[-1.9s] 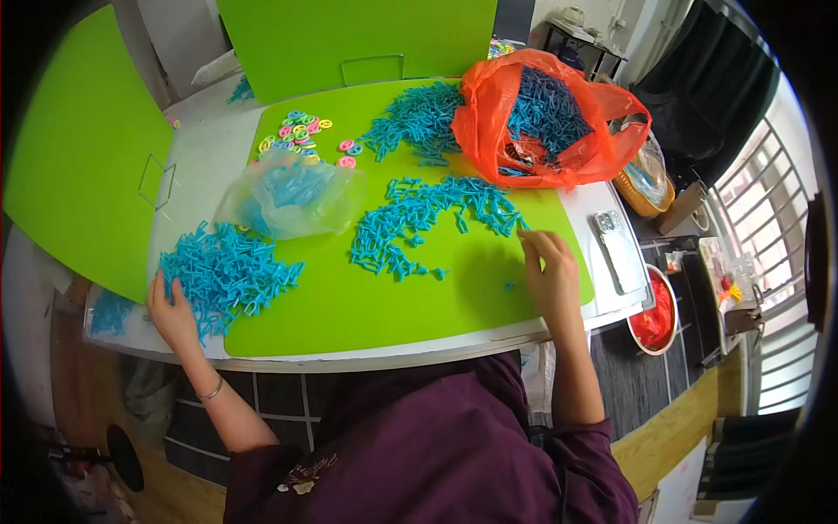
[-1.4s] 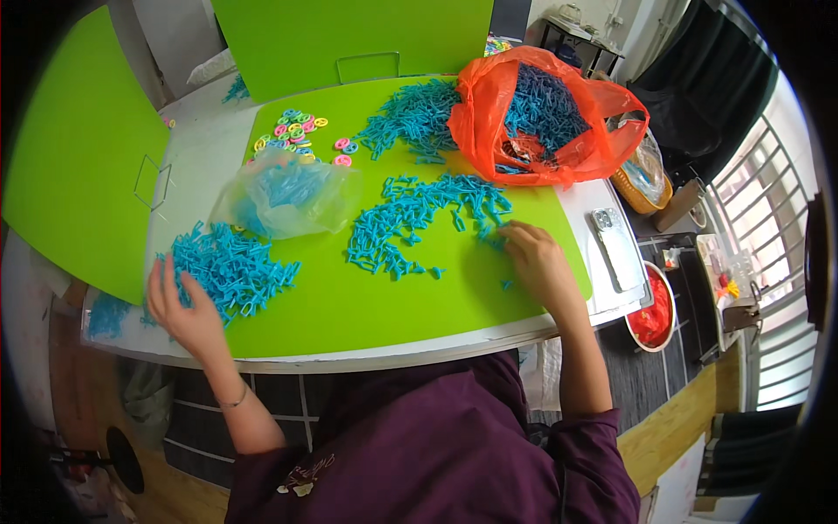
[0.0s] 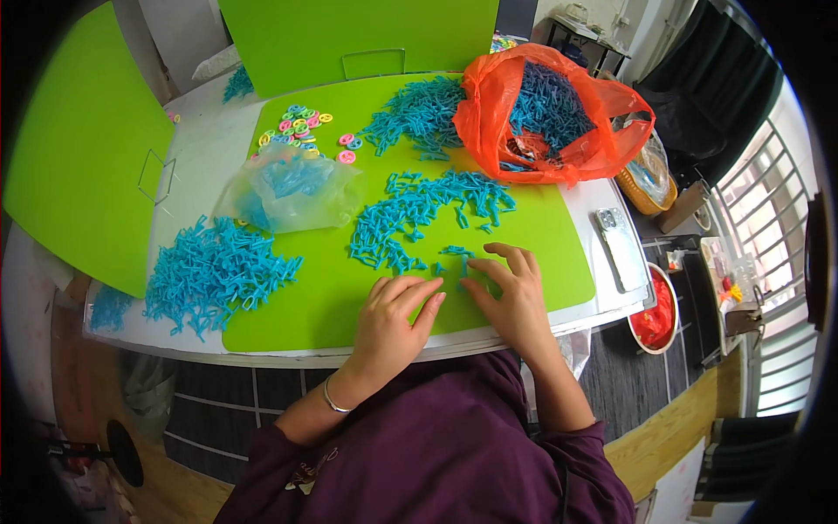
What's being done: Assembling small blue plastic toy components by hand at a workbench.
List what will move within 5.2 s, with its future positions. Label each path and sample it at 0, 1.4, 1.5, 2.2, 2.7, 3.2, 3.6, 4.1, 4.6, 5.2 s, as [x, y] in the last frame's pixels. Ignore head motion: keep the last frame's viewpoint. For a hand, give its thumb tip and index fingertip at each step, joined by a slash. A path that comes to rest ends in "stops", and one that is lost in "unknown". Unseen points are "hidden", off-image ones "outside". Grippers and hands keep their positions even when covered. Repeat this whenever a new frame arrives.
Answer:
blue bent plastic toy limb: [463, 263] [454, 304] [454, 304] [440, 295] [415, 292] [419, 292] [421, 290] [430, 289] [393, 281] [420, 295]
blue plastic loop link: hidden [470, 304] [470, 304] [450, 305] [392, 299] [396, 299] [396, 293] [410, 290] [368, 285] [395, 297]
small blue plastic peg: hidden hidden hidden hidden hidden hidden [478, 244] [444, 284] [455, 285] [468, 287]
left hand: [439, 299]/[437, 285] [449, 313]/[453, 298] [449, 313]/[453, 297] [443, 304]/[445, 290] [426, 307]/[425, 292] [429, 308]/[425, 292] [428, 307]/[426, 291] [437, 300]/[439, 290] [399, 291]/[399, 277] [425, 308]/[425, 292]
right hand: [475, 282]/[480, 269] [482, 312]/[485, 299] [483, 312]/[486, 299] [468, 302]/[462, 303] [469, 258]/[472, 251] [483, 246]/[483, 237] [487, 249]/[488, 242] [460, 293]/[451, 283] [461, 291]/[458, 277] [473, 297]/[469, 276]

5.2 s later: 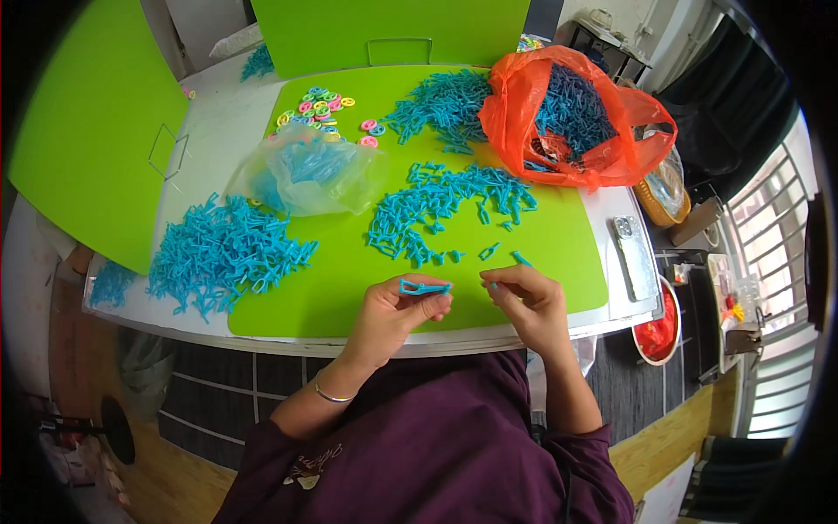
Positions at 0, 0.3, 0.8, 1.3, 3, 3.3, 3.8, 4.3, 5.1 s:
blue bent plastic toy limb: [437, 288] [450, 296] [455, 304] [451, 316] [436, 286] [449, 281] [446, 291] [450, 291] [425, 291]
blue plastic loop link: [411, 288] [426, 294] [434, 299] [442, 319] [429, 263] [444, 263] [440, 271] [436, 278] [424, 268]
small blue plastic peg: [486, 283] [490, 281] [470, 293] [465, 302] [473, 278] [460, 283] [453, 289] [456, 305] [430, 300]
left hand: [442, 301]/[443, 285] [453, 310]/[454, 297] [453, 316]/[455, 309] [446, 315]/[445, 307] [423, 274]/[437, 268] [438, 281]/[449, 273] [437, 279]/[448, 272] [443, 298]/[445, 290] [447, 314]/[445, 278]
right hand: [490, 294]/[487, 272] [496, 285]/[486, 278] [480, 294]/[473, 293] [468, 307]/[467, 307] [486, 270]/[478, 268] [468, 289]/[459, 277] [462, 291]/[457, 288] [462, 309]/[457, 304] [451, 314]/[443, 297]

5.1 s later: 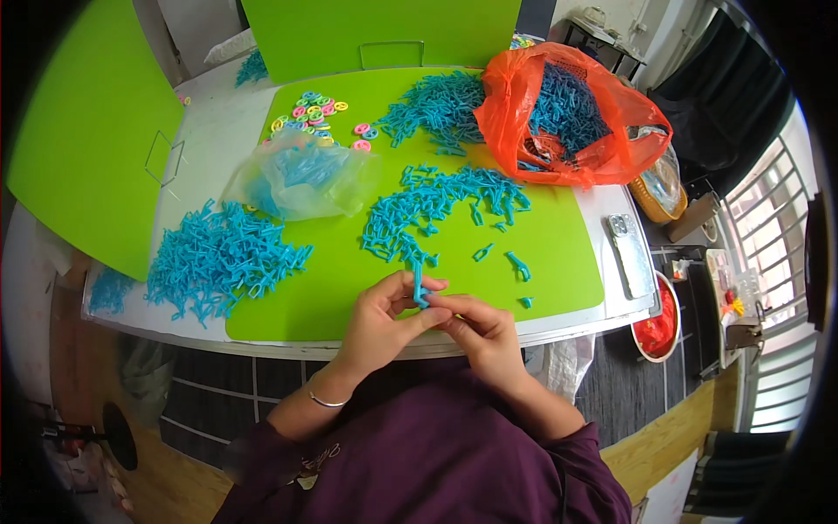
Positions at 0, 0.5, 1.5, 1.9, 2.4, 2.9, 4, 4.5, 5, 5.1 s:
blue bent plastic toy limb: [419, 293] [262, 244] hidden hidden hidden hidden hidden hidden hidden hidden
blue plastic loop link: [418, 271] [252, 231] hidden hidden hidden hidden hidden hidden hidden hidden
small blue plastic peg: [424, 303] [265, 251] hidden hidden hidden hidden hidden hidden hidden hidden
blue bent plastic toy limb: [508, 217] [508, 217] [503, 217] [458, 287] [439, 281] [439, 283] [456, 284] [464, 294] [422, 279] [420, 282]
blue plastic loop link: [475, 215] [475, 215] [475, 215] [475, 215] [475, 217] [467, 277] [466, 293] [473, 298] [398, 288] [395, 290]
left hand: [442, 316]/[439, 281] [273, 254]/[264, 231] [431, 280]/[439, 255] [445, 301]/[447, 283] [435, 281]/[452, 270] [436, 283]/[451, 261] [446, 298]/[464, 283] [456, 309]/[469, 289] [434, 288]/[433, 272] [434, 294]/[431, 276]
right hand: [445, 317]/[437, 299] [517, 254]/[508, 243] [515, 231]/[519, 224] [484, 286]/[481, 278] [484, 225]/[491, 225] [485, 287]/[490, 279] [471, 306]/[470, 307] [483, 302]/[478, 303] [490, 293]/[472, 277] [495, 293]/[478, 276]

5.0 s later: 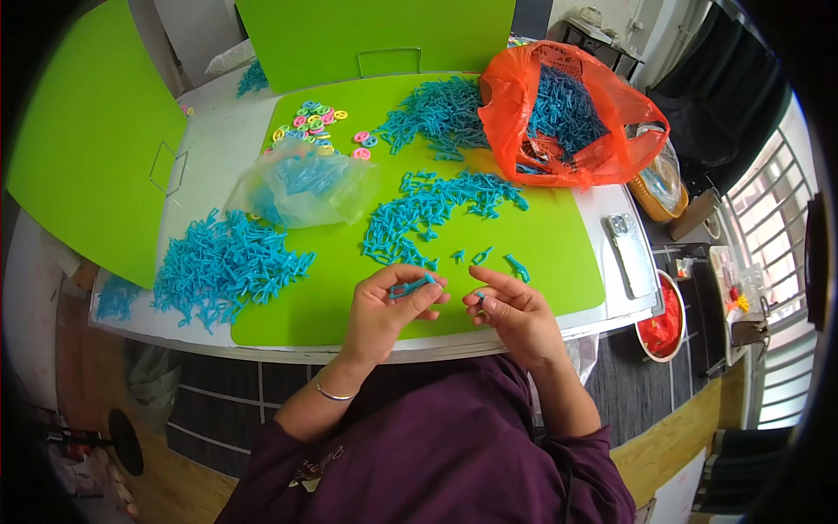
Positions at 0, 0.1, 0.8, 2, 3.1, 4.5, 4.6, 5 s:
blue bent plastic toy limb: [420, 283] [418, 286] [453, 307] [458, 332] [448, 318] [427, 285] stops
blue plastic loop link: [397, 292] [394, 294] [430, 309] [450, 349] [434, 337] [431, 268] [433, 268] [416, 270]
small blue plastic peg: [458, 255] [458, 255] [458, 255] [458, 255] [458, 255] [436, 293] stops
left hand: [433, 291]/[431, 276] [433, 297]/[429, 280] [454, 321]/[452, 308] [449, 324]/[447, 321] [424, 304]/[449, 312] [420, 291]/[426, 282] [420, 296]/[424, 289] [436, 301]/[433, 279]
right hand: [489, 296]/[471, 280] [494, 295]/[477, 279] [479, 302]/[472, 297] [470, 321]/[471, 317] [467, 308]/[462, 301] [445, 293]/[439, 288] stops

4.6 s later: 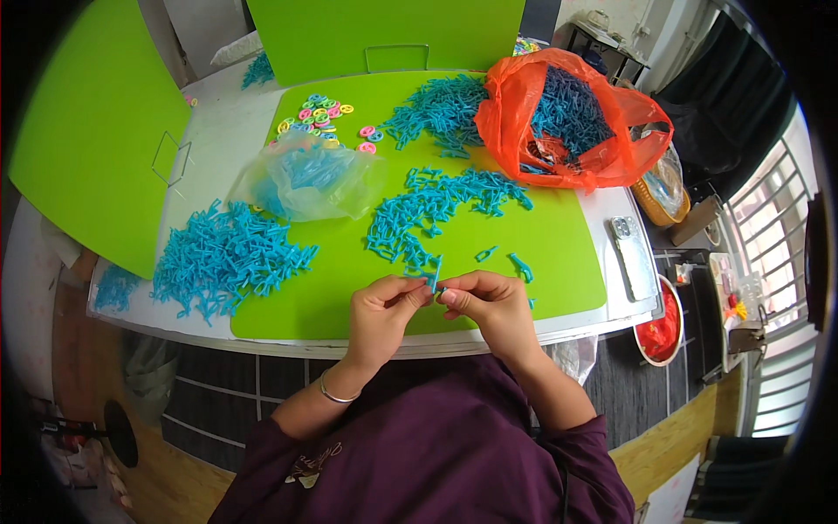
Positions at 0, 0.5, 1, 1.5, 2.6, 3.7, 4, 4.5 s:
blue plastic loop link: [439, 265] [422, 267] hidden hidden hidden hidden hidden hidden
blue bent plastic toy limb: [521, 266] [521, 266] [516, 266] [418, 282] [432, 299] [425, 294] [443, 292] [467, 285]
blue plastic loop link: [486, 253] [486, 253] [486, 253] [486, 253] [443, 293] [422, 270] [437, 265] [457, 261]
small blue plastic peg: [530, 301] [530, 301] [530, 301] [530, 301] [530, 301] hidden hidden [496, 299]
left hand: [424, 292]/[428, 285] [440, 297]/[438, 276] [260, 258]/[248, 235] [421, 283]/[427, 274] [434, 296]/[445, 280] [419, 288]/[427, 276] [430, 287]/[442, 278] [453, 284]/[462, 274]
right hand: [447, 293]/[442, 288] [449, 294]/[440, 285] [533, 275]/[540, 262] [442, 300]/[446, 284] [465, 304]/[460, 294] [523, 302]/[528, 281] [529, 301]/[532, 287] [501, 299]/[497, 291]

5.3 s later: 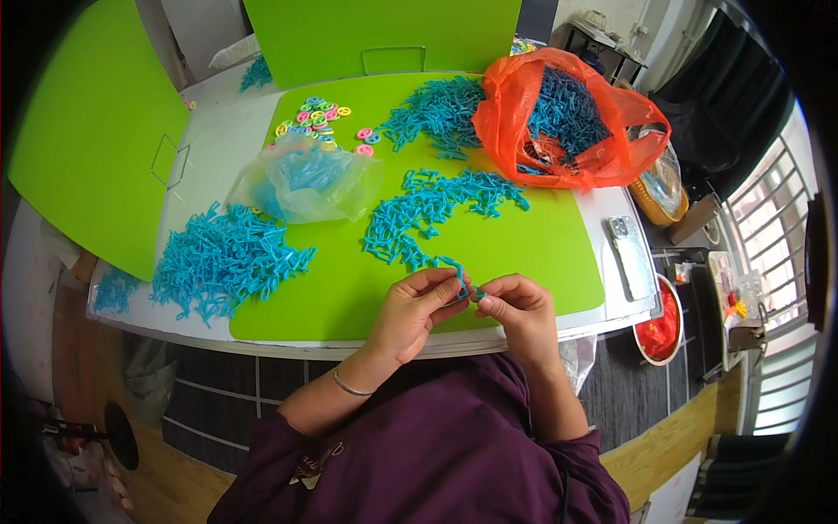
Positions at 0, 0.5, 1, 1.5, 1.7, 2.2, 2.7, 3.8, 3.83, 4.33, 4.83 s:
blue bent plastic toy limb: [463, 283] [466, 287] [468, 296] [445, 289] [449, 288] [443, 287] [440, 282] [463, 305] [463, 307] [457, 310] [457, 314]
blue plastic loop link: [449, 262] [454, 267] [458, 282] [441, 268] [448, 270] [438, 270] [436, 273] [467, 324] [464, 329] [448, 331] [452, 336]
small blue plastic peg: [479, 295] [473, 297] [469, 305] [446, 296] [450, 295] [444, 297] [446, 313] [458, 297] stops
left hand: [448, 285]/[455, 273] [452, 292]/[459, 280] [454, 301]/[456, 294] [454, 303]/[450, 286] [458, 305]/[454, 287] [459, 304]/[448, 265] [447, 293]/[446, 273] [444, 299]/[454, 297] [444, 299]/[453, 297] [447, 297]/[457, 299] [447, 300]/[455, 305]
right hand: [482, 300]/[484, 292] [479, 301]/[477, 297] [469, 311]/[468, 307] [494, 244]/[485, 229] [497, 205]/[488, 190] [502, 209]/[498, 193] [503, 208]/[497, 195] [486, 292]/[477, 286] [485, 294]/[477, 287] stops

